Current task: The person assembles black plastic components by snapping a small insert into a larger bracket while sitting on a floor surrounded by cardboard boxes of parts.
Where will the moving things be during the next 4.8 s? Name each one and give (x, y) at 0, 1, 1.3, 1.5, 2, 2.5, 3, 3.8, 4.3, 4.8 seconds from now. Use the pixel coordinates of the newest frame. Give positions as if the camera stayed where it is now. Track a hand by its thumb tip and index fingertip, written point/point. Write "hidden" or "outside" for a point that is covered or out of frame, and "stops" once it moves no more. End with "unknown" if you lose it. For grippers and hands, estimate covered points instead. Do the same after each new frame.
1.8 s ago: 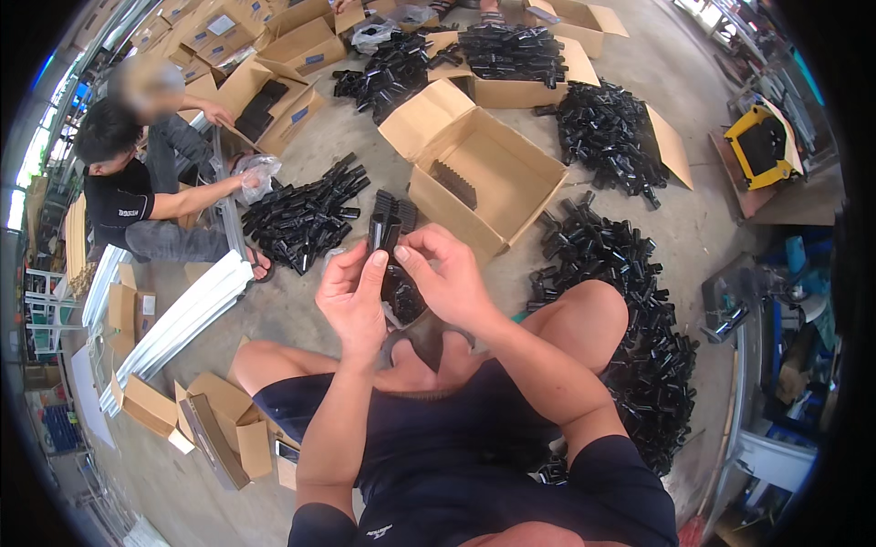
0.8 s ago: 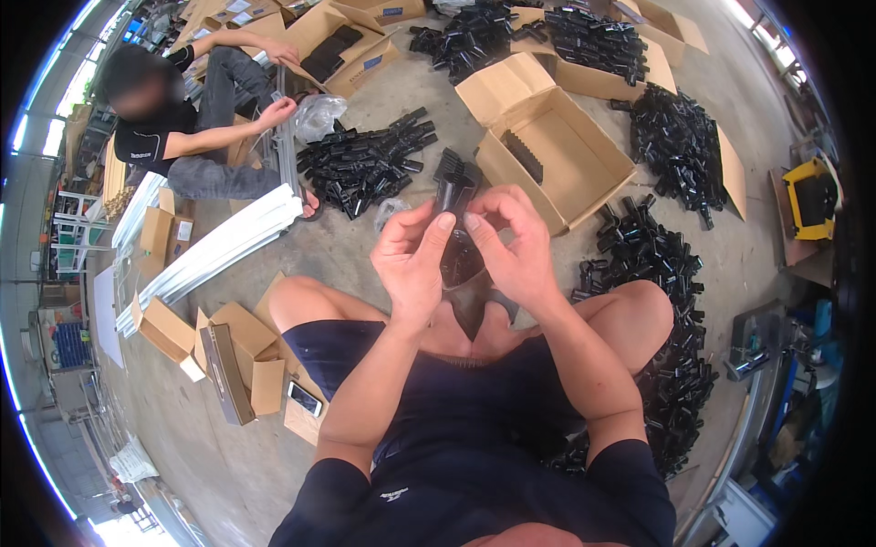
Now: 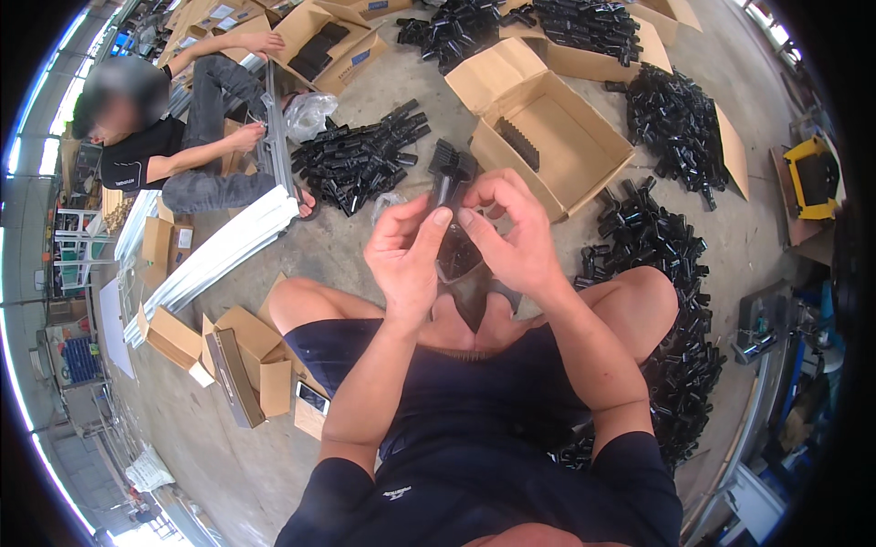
black hinged tube bracket: (446, 194) (446, 239) (445, 248) (417, 235) (405, 242) (428, 243) (425, 194) (413, 188) (415, 186) (411, 211)
left hand: (441, 213)/(430, 197) (420, 258)/(438, 216) (421, 255)/(432, 224) (415, 241)/(415, 219) (405, 246)/(413, 223) (433, 262)/(419, 198) (422, 207)/(428, 195) (411, 192)/(418, 190) (416, 195)/(407, 183) (410, 187)/(416, 192)
right hand: (469, 210)/(471, 201) (464, 199)/(450, 209) (452, 214)/(442, 225) (438, 241)/(430, 218) (434, 268)/(418, 237) (435, 253)/(430, 227) (437, 184)/(431, 178) (459, 255)/(461, 250) (460, 202)/(458, 199) (449, 183)/(450, 176)

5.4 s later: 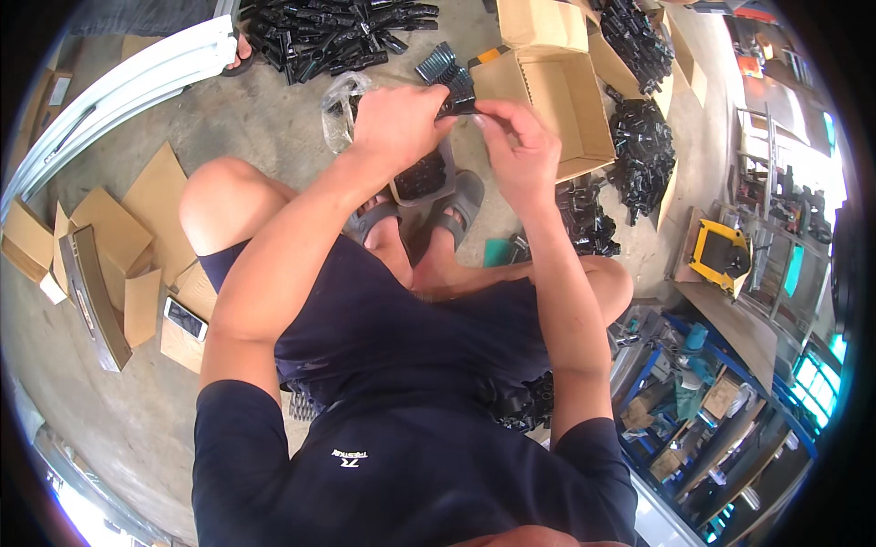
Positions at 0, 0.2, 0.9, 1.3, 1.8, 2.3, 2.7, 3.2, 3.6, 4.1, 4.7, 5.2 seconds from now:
black hinged tube bracket: (456, 104) (451, 105) (456, 105) (463, 119) (432, 57) (351, 12) (371, 9) (407, 44) (474, 122) (532, 179) (544, 179) (544, 185)
left hand: (447, 123)/(441, 100) (445, 123)/(440, 104) (448, 121)/(435, 103) (470, 134)/(469, 111) (421, 51)/(415, 34) outside (372, 8)/(362, 5) (405, 32)/(398, 23) (460, 108)/(454, 90) (519, 172)/(519, 154) (512, 180)/(516, 157) (512, 190)/(513, 169)
right hand: (483, 119)/(483, 105) (462, 114)/(461, 103) (480, 115)/(483, 92) (479, 127)/(478, 101) (473, 38)/(466, 30) (365, 125)/(368, 119) (356, 134)/(357, 116) (461, 117)/(459, 108) (540, 144)/(539, 129) (552, 182)/(554, 168) (570, 203)/(576, 192) (570, 209)/(581, 199)

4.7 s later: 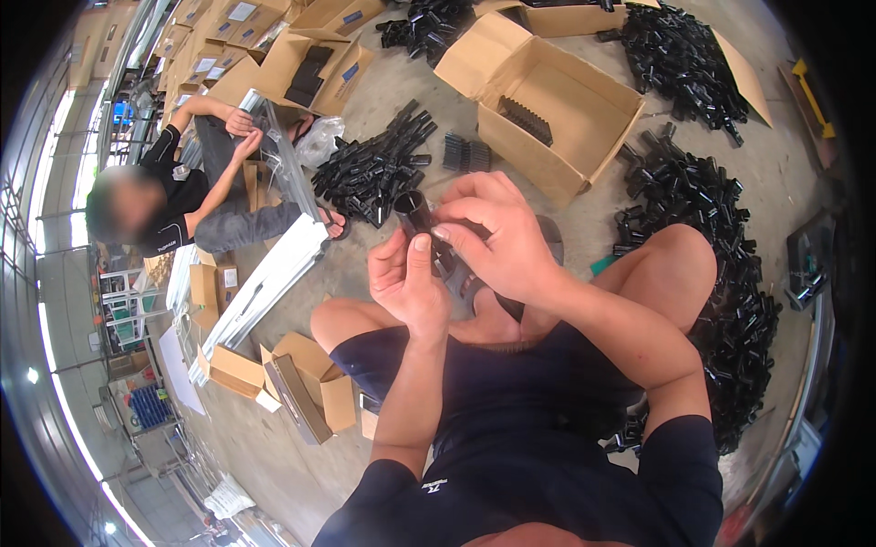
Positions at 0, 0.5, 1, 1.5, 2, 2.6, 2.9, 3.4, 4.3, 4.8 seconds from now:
black hinged tube bracket: (422, 230) (419, 235) (420, 233) (421, 235) (420, 230) (412, 232) (410, 231) (573, 185) hidden hidden
left hand: (417, 242)/(403, 229) (415, 250)/(401, 239) (418, 250)/(403, 239) (419, 252)/(404, 241) (418, 253)/(402, 240) (403, 252)/(389, 241) (392, 245)/(384, 233) (427, 216)/(423, 180) (372, 201)/(394, 201) (341, 180)/(355, 175)
right hand: (447, 230)/(443, 220) (448, 235)/(445, 223) (448, 236)/(446, 222) (451, 236)/(448, 222) (452, 238)/(447, 223) (437, 241)/(442, 230) (435, 239)/(442, 226) (593, 223)/(604, 189) (792, 300)/(790, 309) (529, 110)/(529, 101)

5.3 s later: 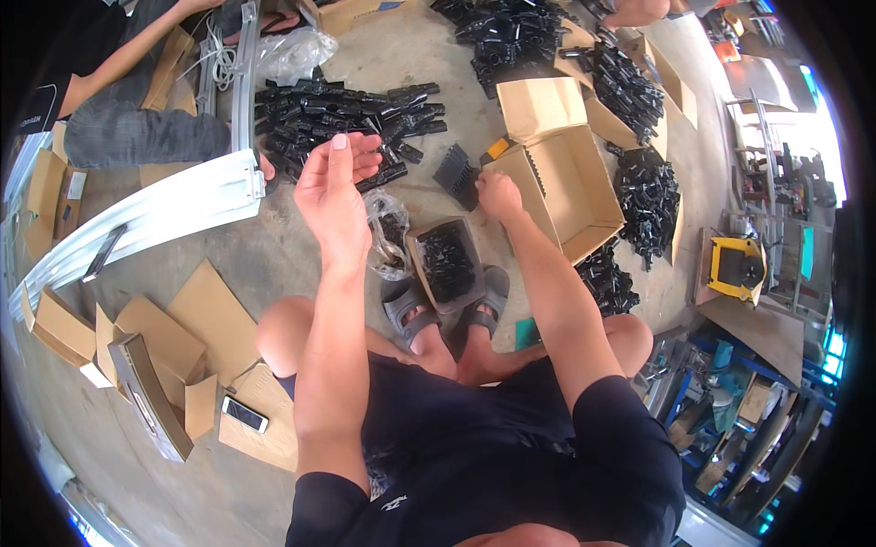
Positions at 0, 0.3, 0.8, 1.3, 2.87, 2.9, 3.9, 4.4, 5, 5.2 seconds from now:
black hinged tube bracket: hidden hidden hidden hidden (541, 287) (542, 288) (523, 287) (505, 279) (452, 200) (451, 190)
left hand: (342, 138)/(360, 137) (383, 143)/(400, 147) (413, 155)/(421, 159) (445, 169)/(449, 175) (532, 297)/(537, 268) (537, 300)/(541, 270) (517, 309)/(519, 280) (514, 314)/(516, 283) (460, 228)/(439, 184) (459, 211)/(436, 155)
right hand: (479, 182)/(482, 181) (486, 178)/(490, 176) (558, 197)/(559, 199) (539, 210)/(537, 212) (584, 301)/(580, 298) (580, 303)/(575, 301) (546, 307)/(553, 277) (522, 307)/(516, 278) (473, 238)/(468, 229) (438, 262)/(427, 252)

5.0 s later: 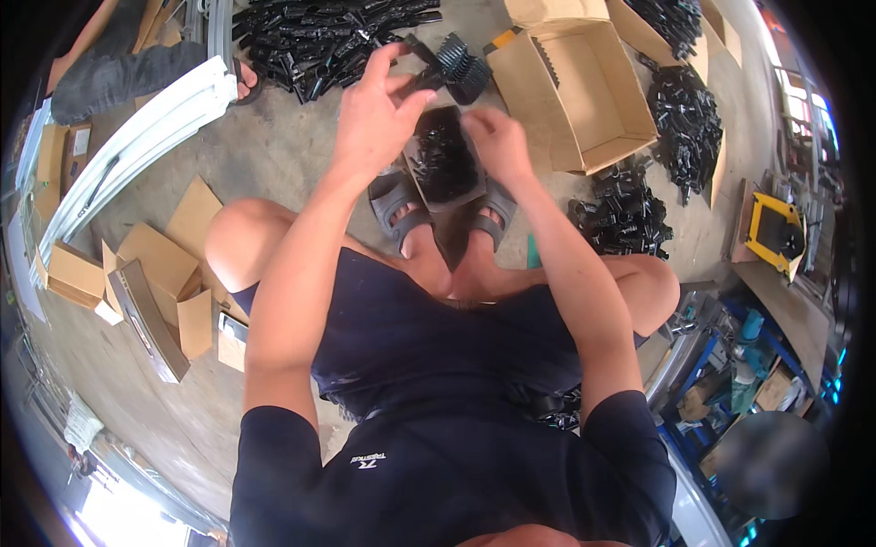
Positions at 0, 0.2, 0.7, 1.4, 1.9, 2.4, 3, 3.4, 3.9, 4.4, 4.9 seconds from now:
black hinged tube bracket: (418, 68) (415, 57) (439, 68) (447, 73) (458, 78) (450, 80) (454, 81) (456, 78) (458, 79) stops
left hand: (429, 99)/(402, 53) (428, 81)/(392, 21) (440, 93)/(421, 28) (443, 99)/(434, 37) (456, 104)/(452, 35) (454, 98)/(447, 51) (457, 99)/(445, 67) (455, 97)/(445, 67) (457, 100)/(447, 73) (457, 100)/(450, 66) (459, 95)/(451, 65)
right hand: (464, 125)/(460, 117) (433, 160)/(421, 149) (422, 174)/(420, 171) (448, 160)/(440, 144) (477, 88)/(466, 80) (467, 84)/(453, 68) (468, 79)/(457, 69) (468, 78)/(457, 67) (469, 81)/(465, 76) (470, 82)/(460, 73) (471, 84)/(458, 66)

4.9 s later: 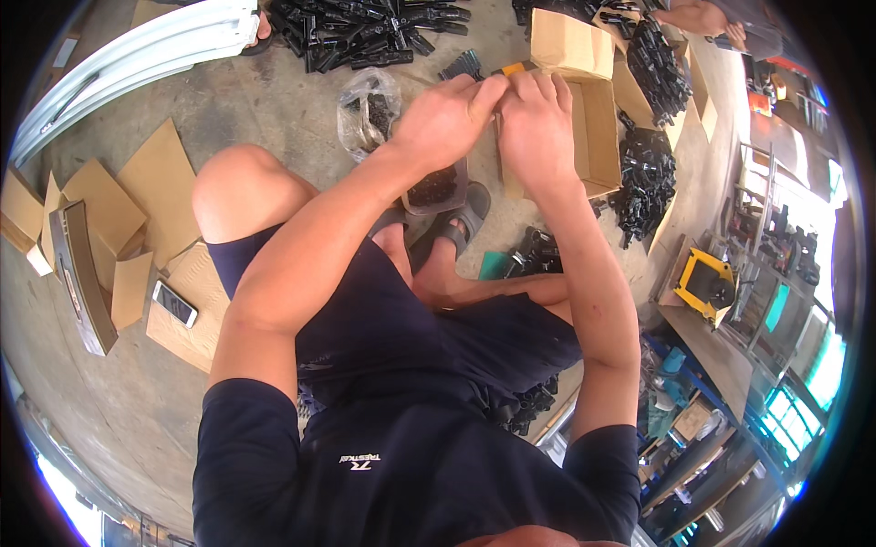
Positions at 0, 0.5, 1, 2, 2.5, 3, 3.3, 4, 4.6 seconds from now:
black hinged tube bracket: (501, 101) (442, 9) outside (468, 40) (470, 38) (448, 41) (458, 60) (509, 128) (500, 145)
left hand: (487, 113)/(496, 85) (425, 4)/outside outside (462, 41)/(454, 34) (463, 47)/(455, 40) (444, 41)/(440, 36) (444, 62)/(441, 56) (489, 152)/(476, 120) (478, 178)/(475, 147)
right hand: (506, 108)/(501, 88) (432, 124)/(432, 119) (349, 130)/(352, 122) (359, 139)/(365, 131) (376, 126)/(387, 123) (385, 132)/(385, 123) (473, 124)/(473, 114) (516, 153)/(518, 139) (506, 166)/(505, 155)

